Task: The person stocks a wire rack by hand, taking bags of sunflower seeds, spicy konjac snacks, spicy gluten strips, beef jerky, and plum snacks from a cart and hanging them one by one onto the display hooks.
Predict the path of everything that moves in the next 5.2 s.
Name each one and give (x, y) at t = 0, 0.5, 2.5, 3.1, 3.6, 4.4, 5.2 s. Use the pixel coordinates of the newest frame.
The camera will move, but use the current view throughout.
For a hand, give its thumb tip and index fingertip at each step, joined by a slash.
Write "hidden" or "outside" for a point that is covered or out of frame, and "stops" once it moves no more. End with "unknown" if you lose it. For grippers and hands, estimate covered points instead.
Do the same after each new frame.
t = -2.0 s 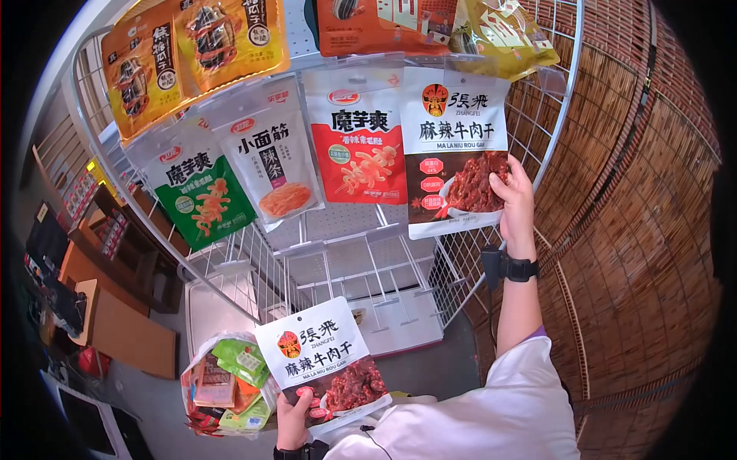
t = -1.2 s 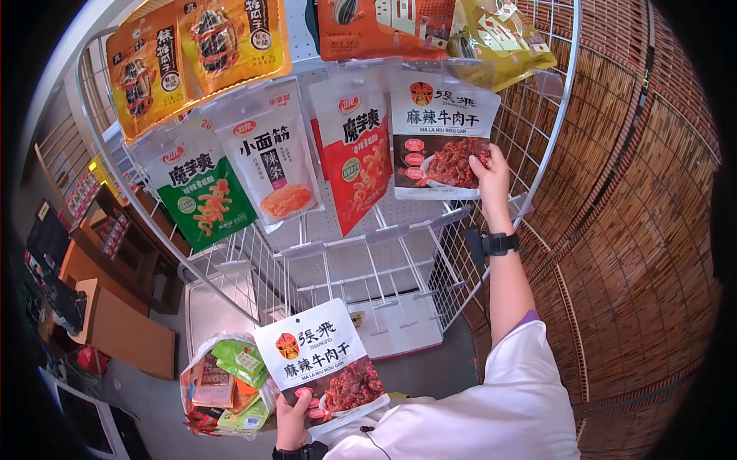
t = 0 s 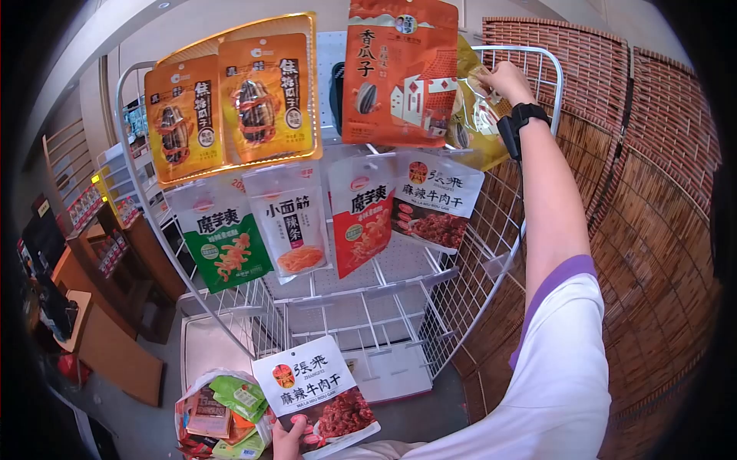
white and brown beef jerky bag: (314, 396) (292, 403) (475, 113) (394, 50) (395, 50) (389, 62) (382, 71)
olive-yellow sunflower seed bag: (479, 106) (490, 81) (504, 46) (482, 67) (486, 62) (481, 73) (484, 71)
left hand: (301, 418)/(301, 416) (281, 424)/(279, 417) (416, 135)/(420, 113) (364, 36)/(362, 45) (368, 41)/(367, 46) (351, 53)/(348, 59) (348, 64)/(348, 68)
right hand: (480, 76)/(494, 77) (519, 62)/(523, 67) (512, 61)/(513, 61) (520, 42)/(525, 44) (524, 42)/(526, 43) (526, 63)/(520, 62) (523, 73)/(516, 69)

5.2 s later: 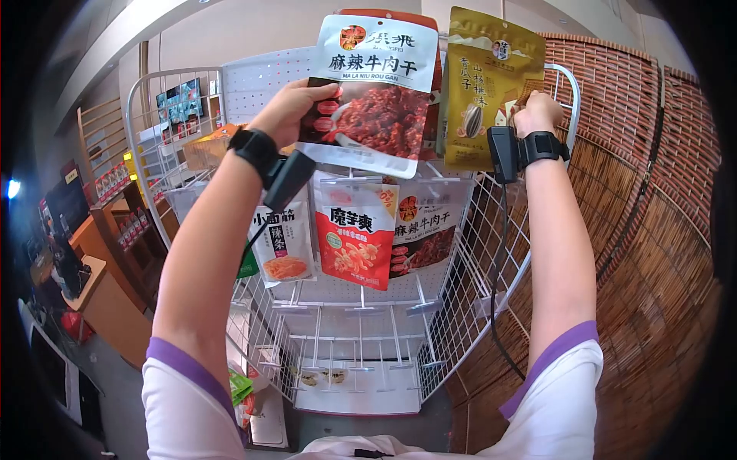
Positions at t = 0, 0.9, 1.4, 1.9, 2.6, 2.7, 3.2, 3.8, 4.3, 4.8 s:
white and brown beef jerky bag: (371, 92) (369, 92) (350, 73) (112, 120) (63, 323) (65, 332) (85, 331) (94, 348) (102, 348) (194, 366)
olive-yellow sunflower seed bag: (492, 92) (470, 98) (466, 100) stops
orange-gold sunflower seed twin pack: (214, 146) (214, 146) (214, 146) (214, 146) (202, 156) (202, 156) (215, 122) (246, 105) (255, 115) (255, 115)
left hand: (334, 84)/(336, 89) (340, 85)/(340, 88) (321, 62)/(321, 68) (59, 136)/(66, 129) (55, 355)/(55, 349) (59, 361)/(59, 354) (77, 355)/(76, 348) (87, 373)/(86, 369) (96, 371)/(96, 367) (179, 385)/(176, 371)
right hand: (536, 96)/(529, 91) (513, 96)/(511, 94) (509, 76)/(524, 70) (342, 76)/(347, 70) (231, 147)/(222, 135) (230, 143)/(223, 137) (231, 148)/(222, 149) (243, 161)/(244, 149) (207, 143)/(215, 130) (230, 392)/(226, 356)

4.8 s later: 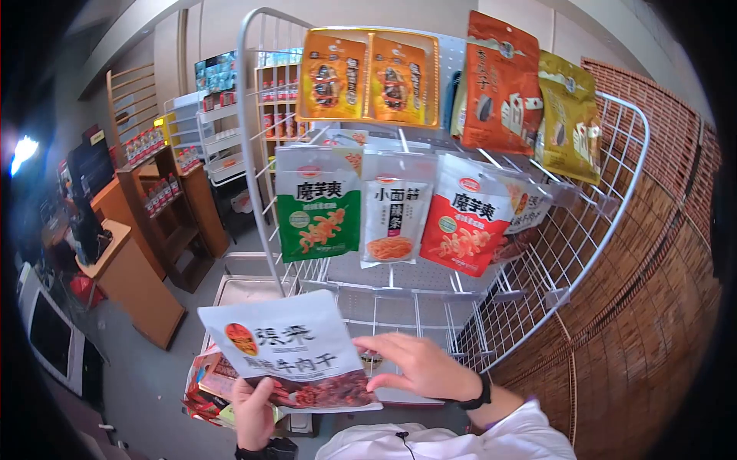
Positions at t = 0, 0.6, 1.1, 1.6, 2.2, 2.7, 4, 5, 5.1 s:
white and brown beef jerky bag: (290, 356) (381, 358) (527, 293) (530, 255) (525, 249) (526, 251) (515, 222) (514, 234) (514, 234)
left hand: (268, 382)/(263, 365) (365, 386)/(364, 375) (399, 386)/(405, 385) (396, 389)/(400, 389) unknown
right hand: (372, 385)/(365, 344) (433, 373)/(423, 363) (555, 308)/(551, 296) (561, 271)/(556, 260) (556, 259)/(551, 249) (557, 260)/(552, 252) (548, 215)/(531, 207) (550, 250)/(556, 242) (542, 271)/(547, 264)

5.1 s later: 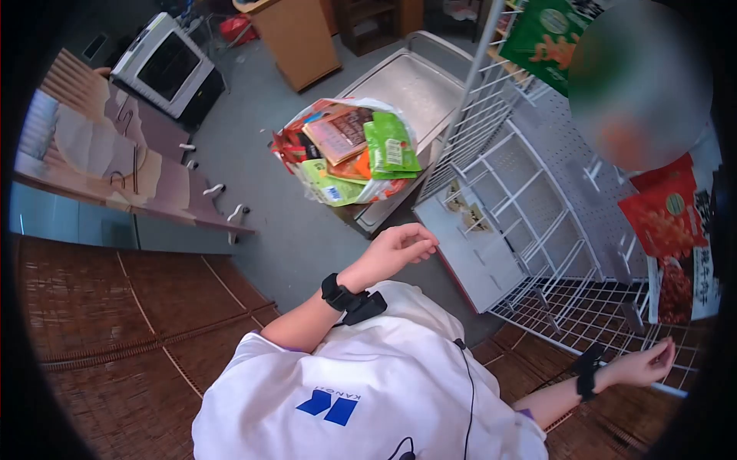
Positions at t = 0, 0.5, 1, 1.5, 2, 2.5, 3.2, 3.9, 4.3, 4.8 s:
green plum snack pouch: hidden hidden (387, 146) (400, 156) (433, 227) (471, 296) (523, 280) (586, 299) (592, 294) (687, 358)
green plum snack pouch: (391, 146) (391, 146) (394, 144) (404, 157) (438, 225) (475, 291) (525, 266) (502, 250) (482, 242) (481, 241)
left hand: (429, 243)/(435, 244) (351, 178)/(351, 171) (390, 157)/(378, 163) (395, 164)/(391, 172) (415, 209)/(416, 215) (446, 284)/(457, 276) (503, 270)/(504, 267) (486, 255)/(494, 254) (464, 252)/(473, 247) (463, 245)/(471, 242)
right hand: (665, 341)/(671, 342) (451, 255)/(448, 244) (435, 272)/(434, 261) (436, 259)/(446, 240) (447, 262)/(447, 254) (505, 306)/(513, 294) (531, 308)/(543, 288) (587, 323)/(600, 313) (595, 322)/(610, 312) unknown

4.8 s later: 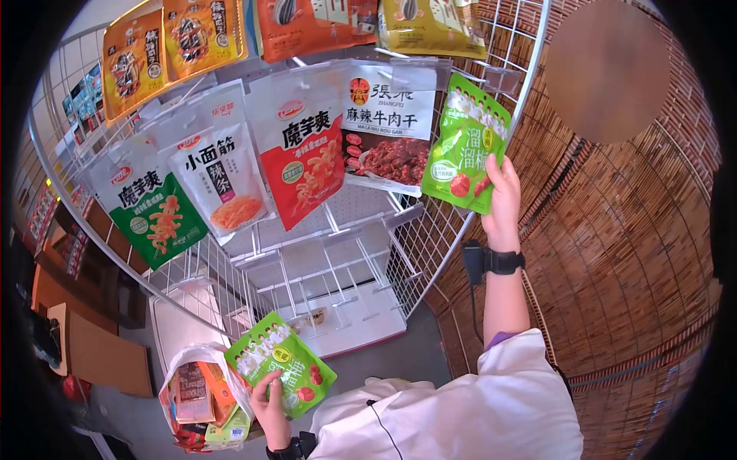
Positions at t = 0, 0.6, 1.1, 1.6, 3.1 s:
green plum snack pouch: (465, 144) (470, 123) (455, 113) (452, 111) hidden
green plum snack pouch: (281, 366) (288, 365) (292, 371) (303, 371) (470, 127)
left hand: (276, 383)/(278, 374) (284, 383)/(286, 374) (288, 388)/(290, 380) (300, 390)/(302, 382) (318, 387)/(318, 374)
right hand: (493, 155)/(486, 148) (492, 133)/(486, 127) (471, 120)/(479, 121) (460, 118)/(468, 115) (491, 147)/(486, 135)

